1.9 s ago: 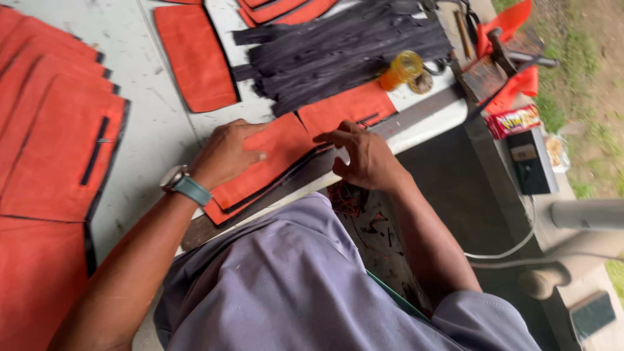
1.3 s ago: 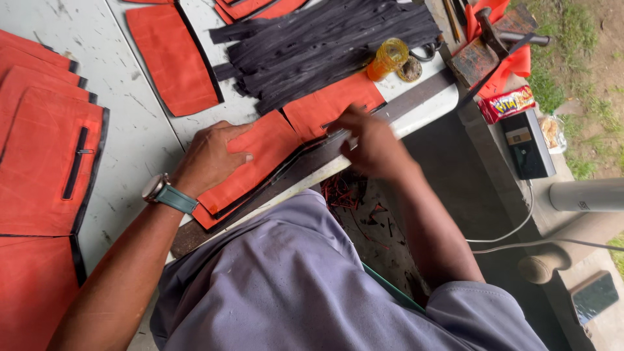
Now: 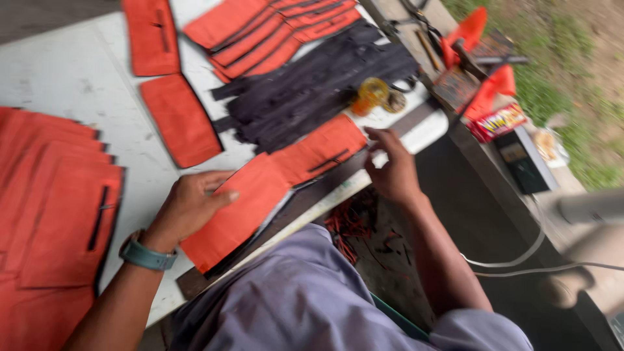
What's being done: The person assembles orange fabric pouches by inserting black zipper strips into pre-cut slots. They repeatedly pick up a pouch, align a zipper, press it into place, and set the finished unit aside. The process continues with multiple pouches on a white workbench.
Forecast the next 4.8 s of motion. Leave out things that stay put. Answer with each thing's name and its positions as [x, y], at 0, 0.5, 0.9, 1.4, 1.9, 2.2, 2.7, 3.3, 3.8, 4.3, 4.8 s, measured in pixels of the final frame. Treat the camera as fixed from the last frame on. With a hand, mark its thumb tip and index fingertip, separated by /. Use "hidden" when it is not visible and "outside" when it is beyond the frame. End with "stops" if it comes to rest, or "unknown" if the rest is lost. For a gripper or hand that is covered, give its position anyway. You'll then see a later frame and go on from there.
orange zippered fabric pouch: [278, 174] [75, 27] [138, 77] [152, 77] [159, 86] [161, 93] [157, 95] [152, 84] stops
left hand: [236, 195]/[232, 171] outside [136, 112]/[118, 102] [161, 123]/[139, 111] [160, 35]/[163, 32] [161, 43]/[162, 45] [148, 46]/[139, 37] [247, 239]/[222, 207] [249, 210]/[243, 184] stops
right hand: [371, 158]/[367, 130] [381, 150]/[390, 119] [375, 153]/[381, 122] [350, 157]/[351, 128] [356, 159]/[374, 132] [355, 162]/[373, 136] [352, 163]/[369, 138] [402, 117]/[375, 102] [414, 118]/[383, 103] [383, 183]/[380, 131] [375, 182]/[380, 139]

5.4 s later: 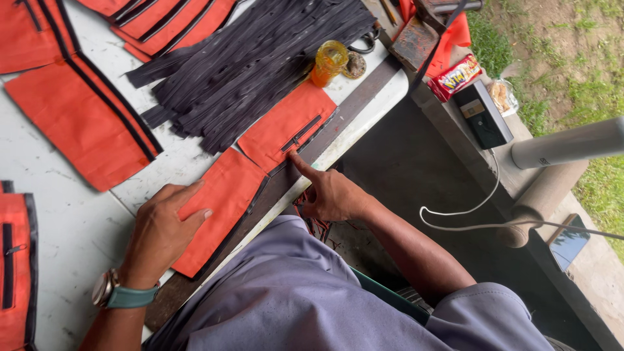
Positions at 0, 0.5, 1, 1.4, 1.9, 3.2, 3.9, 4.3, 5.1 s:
left hand: [207, 211]/[200, 180] [209, 208]/[200, 176] [212, 203]/[203, 173] [213, 202]/[205, 172] [213, 201]/[205, 172] [212, 202]/[203, 173] [209, 207]/[202, 177] [209, 208]/[201, 177] [198, 220]/[191, 187]
right hand: [309, 209]/[295, 144] [292, 229]/[271, 167] [254, 270]/[233, 225] [243, 276]/[210, 252] [224, 276]/[187, 268] [281, 189]/[257, 165] [304, 179]/[268, 168] [295, 171]/[278, 167] [364, 123]/[343, 113]

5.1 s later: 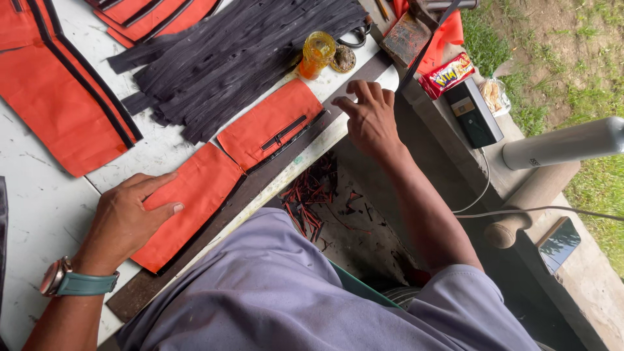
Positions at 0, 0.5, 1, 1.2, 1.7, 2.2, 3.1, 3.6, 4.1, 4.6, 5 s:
orange zippered fabric pouch: [229, 156] [166, 61] outside outside outside outside [10, 55] stops
orange zippered fabric pouch: outside outside outside outside outside outside [100, 251] [217, 167] [225, 159] [223, 154] [223, 154]
left hand: [177, 209]/[171, 175] [58, 124]/[48, 78] outside outside outside [35, 124]/outside [108, 198]/[84, 190] [278, 111]/[263, 96] [253, 143]/[265, 129] [293, 121]/[292, 121] [291, 122]/[289, 121]
right hand: [351, 118]/[330, 106] [353, 102]/[353, 62] [348, 111]/[353, 73] [352, 118]/[354, 82] [343, 122]/[343, 85] [339, 122]/[335, 88] [332, 82]/[318, 54] [347, 82]/[334, 26] [357, 83]/[337, 58] [333, 150]/[324, 106] [322, 154]/[319, 108]

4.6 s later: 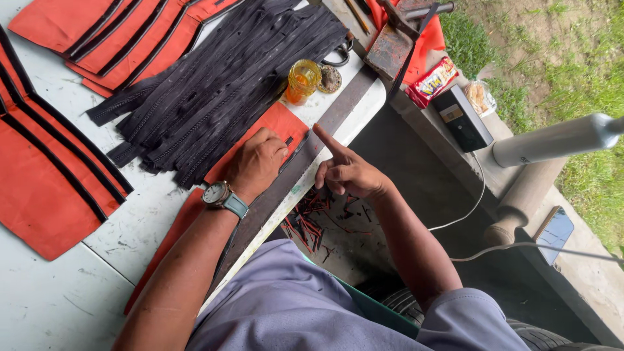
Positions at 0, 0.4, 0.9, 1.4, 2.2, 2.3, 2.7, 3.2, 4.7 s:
left hand: [285, 148]/[284, 148] [284, 150]/[282, 148] [236, 164]/[236, 156] [188, 253]/[188, 236] [194, 239]/[195, 225] [194, 239]/[195, 225] [195, 237]/[196, 223] [185, 241]/[185, 227] [194, 243]/[194, 221]
right hand: [330, 176]/[315, 129] [319, 181]/[310, 131] [292, 232]/[277, 165] [277, 264]/[240, 212] [233, 309]/[195, 293] [227, 315]/[189, 300] [211, 316]/[193, 304] [312, 107]/[304, 89] [273, 213]/[231, 194]

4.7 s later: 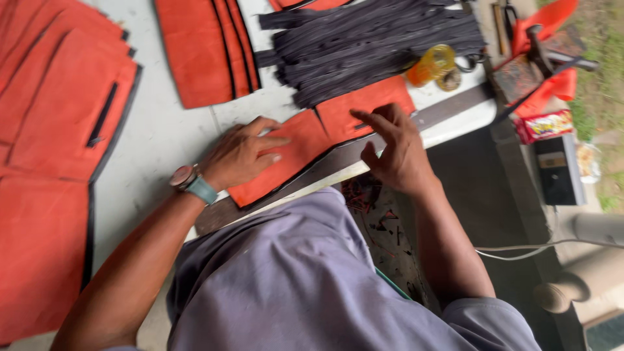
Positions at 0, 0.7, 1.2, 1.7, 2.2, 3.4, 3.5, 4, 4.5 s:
orange zippered fabric pouch: [323, 125] [323, 125] [323, 125] [323, 125] [323, 125] [323, 125] [323, 125] [327, 124] [232, 90]
left hand: [277, 159]/[285, 142] [276, 159]/[284, 146] [273, 164]/[285, 146] [302, 159]/[312, 138] [312, 144]/[320, 133] [361, 120]/[359, 101] [360, 122]/[353, 104] [358, 118]/[354, 97] [202, 34]/[195, 36]
right hand: [362, 159]/[341, 123] [386, 148]/[368, 129] [441, 84]/[439, 73] [366, 163]/[341, 138] [435, 137]/[422, 106] [432, 137]/[416, 110] [437, 137]/[423, 110] [439, 133]/[449, 93] [441, 124]/[469, 87]

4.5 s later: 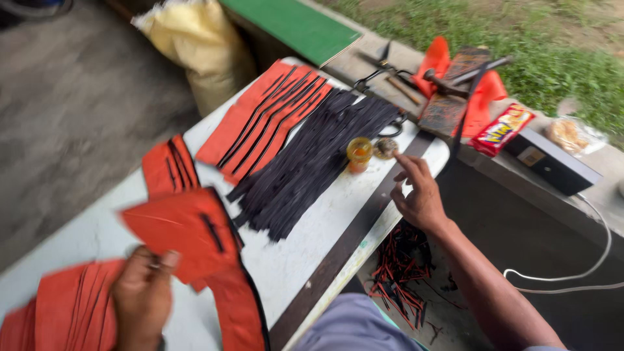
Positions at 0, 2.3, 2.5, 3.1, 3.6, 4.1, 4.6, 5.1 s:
orange zippered fabric pouch: [215, 271] [167, 221] stops
orange zippered fabric pouch: hidden hidden [167, 332] [291, 246] [292, 252] [299, 250] stops
right hand: [400, 187]/[396, 153] [387, 159]/[374, 136] [377, 169]/[366, 150] [381, 168]/[362, 149] [392, 179]/[372, 160] [388, 227]/[377, 184] [372, 271]/[349, 219] [342, 303]/[315, 259]

